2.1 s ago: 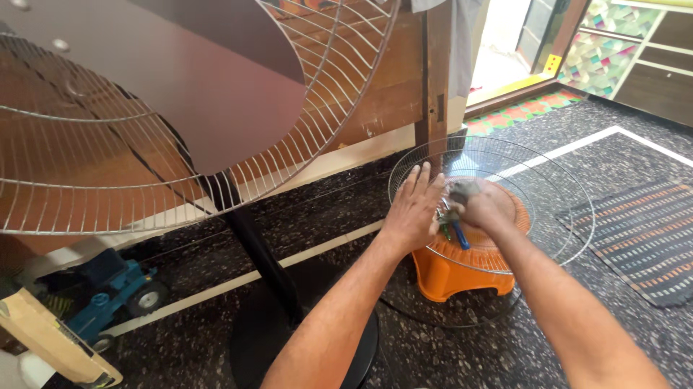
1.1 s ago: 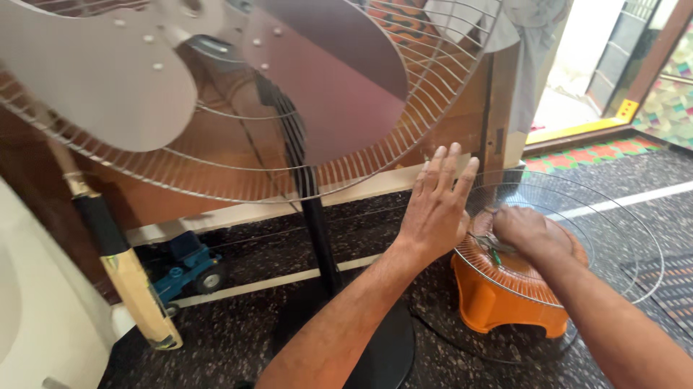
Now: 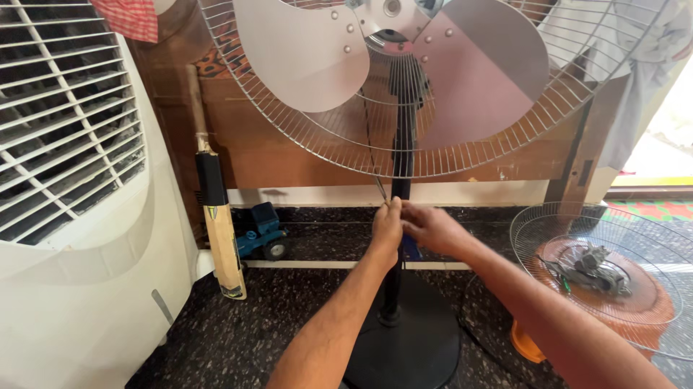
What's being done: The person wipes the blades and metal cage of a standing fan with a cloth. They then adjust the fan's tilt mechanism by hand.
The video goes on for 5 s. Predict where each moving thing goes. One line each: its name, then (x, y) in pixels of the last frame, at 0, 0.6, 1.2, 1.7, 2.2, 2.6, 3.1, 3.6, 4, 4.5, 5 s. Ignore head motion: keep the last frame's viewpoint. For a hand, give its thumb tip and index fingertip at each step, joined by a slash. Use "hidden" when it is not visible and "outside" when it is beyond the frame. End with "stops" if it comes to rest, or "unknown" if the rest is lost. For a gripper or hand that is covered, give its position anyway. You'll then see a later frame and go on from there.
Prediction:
black pedestal fan with wire cage: (406, 103) (409, 96) (409, 87) (404, 88) (402, 90) (406, 91) (409, 92) (405, 87) (391, 87) (381, 85) (393, 77)
left hand: (395, 198)/(408, 206) (412, 188)/(390, 169) (425, 185)/(402, 174) (415, 193)/(402, 182) (412, 197)/(399, 175) (416, 196)/(404, 172) (420, 201)/(409, 175) (417, 189)/(399, 173) (408, 191)/(389, 170) (411, 196)/(392, 172) (417, 202)/(397, 165)
right hand: (403, 224)/(400, 210) (388, 151)/(406, 140) (391, 119)/(396, 128) (387, 120)/(391, 134) (383, 119)/(387, 136) (389, 121)/(394, 133) (396, 129)/(400, 144) (391, 130)/(395, 134) (380, 124)/(385, 144) (376, 137)/(383, 139) (386, 146)/(389, 137)

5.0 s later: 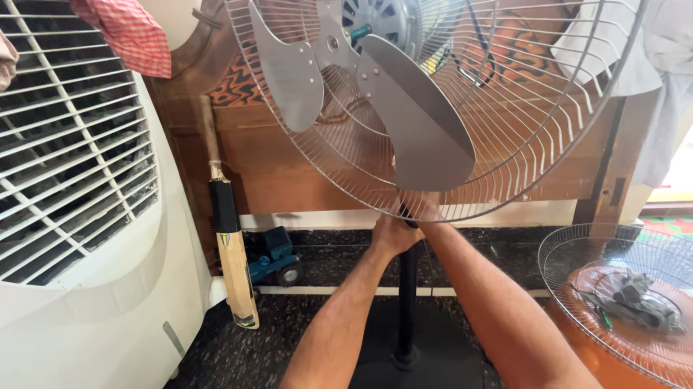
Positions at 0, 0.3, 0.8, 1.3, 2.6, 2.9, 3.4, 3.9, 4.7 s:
black pedestal fan with wire cage: (406, 106) (402, 112) (395, 110) (390, 112) (393, 121) (395, 119) (390, 119) stops
left hand: (434, 229)/(413, 191) (422, 229)/(411, 200) (418, 224)/(397, 192) (414, 204)/(382, 189) (414, 231)/(410, 218) (418, 233)/(413, 218) (416, 214)/(384, 199) (429, 193)/(386, 180) (412, 180)/(392, 171)
right hand: (400, 171)/(403, 162) (391, 176)/(395, 172) (386, 171)/(390, 168) (389, 165)/(384, 150) (383, 161)/(402, 152) (382, 162)/(404, 159) (394, 175)/(419, 157) (413, 139)/(421, 138) (415, 139)/(423, 138)

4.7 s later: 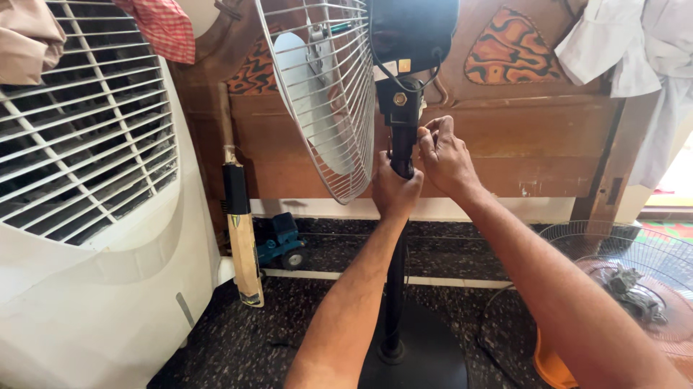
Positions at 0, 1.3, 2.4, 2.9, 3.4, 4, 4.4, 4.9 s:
left hand: (418, 169)/(399, 160) (416, 148)/(397, 143) (422, 150)/(399, 146) (420, 148)/(398, 147) (426, 155)/(398, 147) (419, 156)/(395, 148) (415, 162)/(396, 149) (416, 164)/(397, 150)
right hand: (422, 129)/(430, 128) (422, 120)/(426, 122) (421, 123)/(427, 120) (418, 119)/(428, 117) (418, 120)/(425, 119) (416, 120)/(425, 120) (434, 110)/(426, 140) (421, 119)/(429, 133)

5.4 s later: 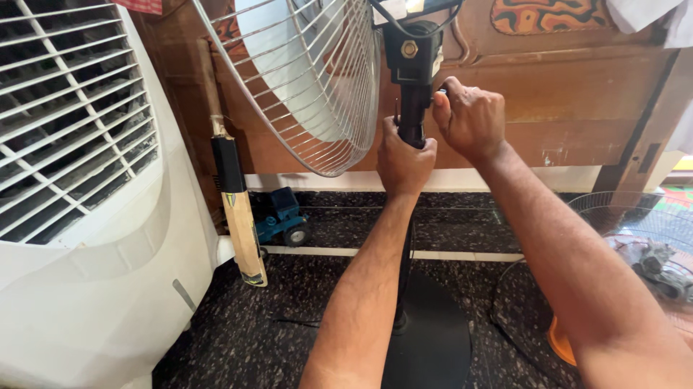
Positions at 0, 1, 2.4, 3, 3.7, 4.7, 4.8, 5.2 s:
left hand: (428, 139)/(405, 122) (431, 123)/(406, 123) stops
right hand: (433, 92)/(446, 99) (439, 90)/(439, 90) (437, 97)/(445, 89) (433, 98)/(445, 92) (438, 98)/(448, 87) (428, 111)/(455, 85) (431, 104)/(449, 85) (438, 108)/(449, 82)

